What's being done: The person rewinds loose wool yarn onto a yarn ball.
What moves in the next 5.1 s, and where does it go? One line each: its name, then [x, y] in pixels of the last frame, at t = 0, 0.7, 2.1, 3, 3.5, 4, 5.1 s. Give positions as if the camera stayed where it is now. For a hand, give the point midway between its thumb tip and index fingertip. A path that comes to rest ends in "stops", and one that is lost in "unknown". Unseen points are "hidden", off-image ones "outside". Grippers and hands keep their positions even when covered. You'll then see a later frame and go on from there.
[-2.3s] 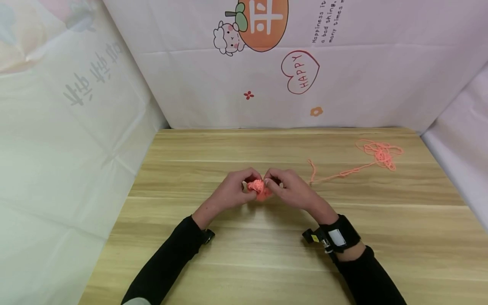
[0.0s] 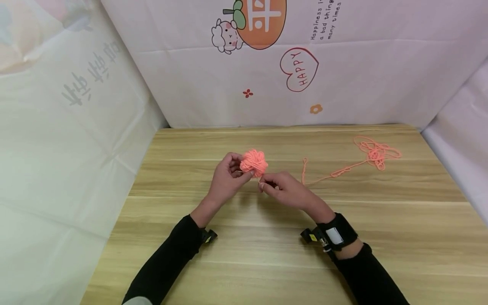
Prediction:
coral yarn ball: [255, 163] [259, 174] [263, 179] [254, 164] [257, 169] [260, 179] [264, 182]
loose coral yarn strand: [376, 152] [374, 155] [370, 157] [365, 158] stops
left hand: [254, 167] [262, 176] [267, 180] [256, 168] [258, 173] [260, 180] [265, 183]
right hand: [264, 188] [271, 182] [271, 176] [263, 190] [268, 186] [274, 180] [272, 178]

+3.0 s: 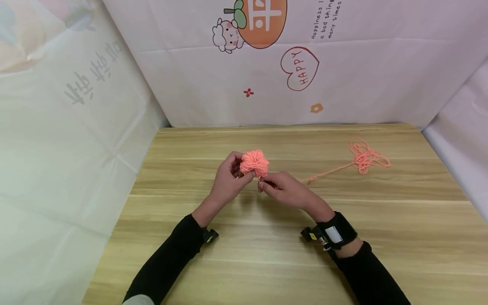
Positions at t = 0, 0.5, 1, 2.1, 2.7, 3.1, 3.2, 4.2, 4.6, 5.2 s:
coral yarn ball: [255, 163] [257, 167] [261, 178] [264, 180] [257, 163] [256, 163] [257, 164] [263, 188] [266, 183] [259, 164]
loose coral yarn strand: [365, 157] [365, 156] [365, 156] [365, 156] [365, 156] [365, 156] [365, 156] [365, 156] [365, 156] [346, 163]
left hand: [257, 167] [259, 172] [261, 179] [266, 181] [258, 167] [255, 168] [255, 169] [262, 183] [265, 181] [258, 168]
right hand: [263, 188] [269, 184] [275, 179] [272, 177] [265, 184] [266, 188] [266, 188] [276, 175] [275, 175] [267, 186]

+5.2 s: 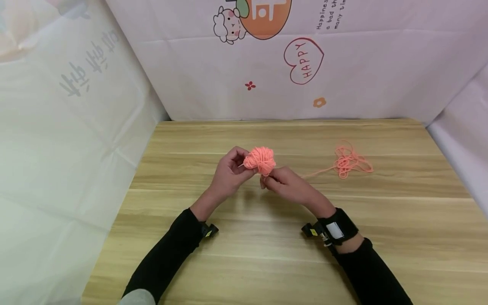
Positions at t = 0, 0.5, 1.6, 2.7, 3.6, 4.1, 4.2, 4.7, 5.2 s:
coral yarn ball: [260, 160] [259, 161] [263, 178] [262, 177] [266, 179] [264, 178] [265, 178] [265, 184] [266, 183]
left hand: [258, 164] [257, 165] [262, 174] [262, 171] [264, 174] [265, 174] [265, 174] [271, 179] [270, 179]
right hand: [267, 183] [269, 186] [278, 171] [280, 169] [277, 166] [273, 173] [273, 174] [272, 180] [276, 167]

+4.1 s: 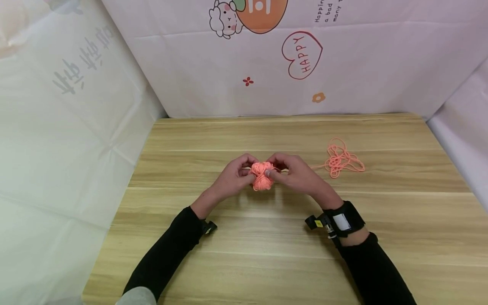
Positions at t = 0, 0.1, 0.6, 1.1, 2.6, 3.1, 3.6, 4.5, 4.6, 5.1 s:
coral yarn ball: [262, 175] [262, 175] [263, 181] [264, 180] [257, 158] [255, 159] [263, 174] [264, 168] [261, 164] [254, 155]
loose coral yarn strand: [342, 159] [342, 159] [342, 159] [342, 159] [333, 162] [327, 165] [321, 164] [307, 166] stops
left hand: [262, 171] [262, 171] [268, 176] [268, 176] [256, 159] [254, 162] [265, 173] [263, 168] [261, 164] [253, 157]
right hand: [270, 171] [270, 171] [270, 178] [274, 164] [264, 179] [270, 184] [278, 172] [270, 171] [269, 173] [268, 180]

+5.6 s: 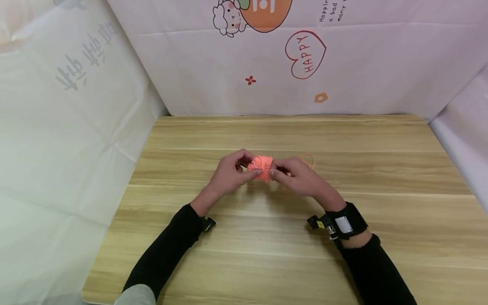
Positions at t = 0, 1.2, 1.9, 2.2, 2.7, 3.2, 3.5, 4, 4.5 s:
coral yarn ball: [262, 168] [266, 174] [255, 155] [258, 160] [266, 178] [273, 193] [273, 187] [263, 164] [258, 158]
loose coral yarn strand: [306, 164] [305, 164] [303, 168] [289, 189] [293, 189] [295, 191] [296, 194] [289, 192] [285, 193]
left hand: [263, 168] [265, 173] [255, 154] [257, 160] [267, 176] [274, 190] [272, 184] [261, 162] [257, 158]

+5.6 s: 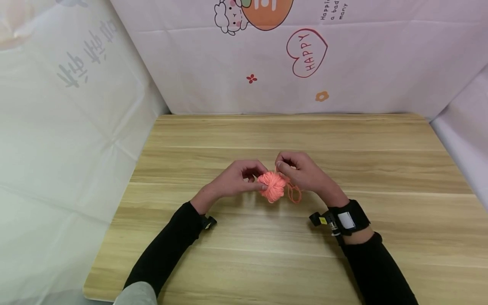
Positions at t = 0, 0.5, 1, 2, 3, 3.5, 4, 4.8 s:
coral yarn ball: [271, 186] [271, 178] [262, 157] [263, 170] [272, 182] [263, 162] [255, 151] [264, 160]
loose coral yarn strand: [292, 191] [291, 192] [283, 190] [283, 188] [290, 191] [282, 189] stops
left hand: [272, 182] [269, 175] [260, 158] [263, 168] [272, 179] [261, 161] [252, 153] [262, 162]
right hand: [283, 168] [275, 173] [271, 180] [277, 174] [278, 168] [272, 168] [274, 173] [268, 162]

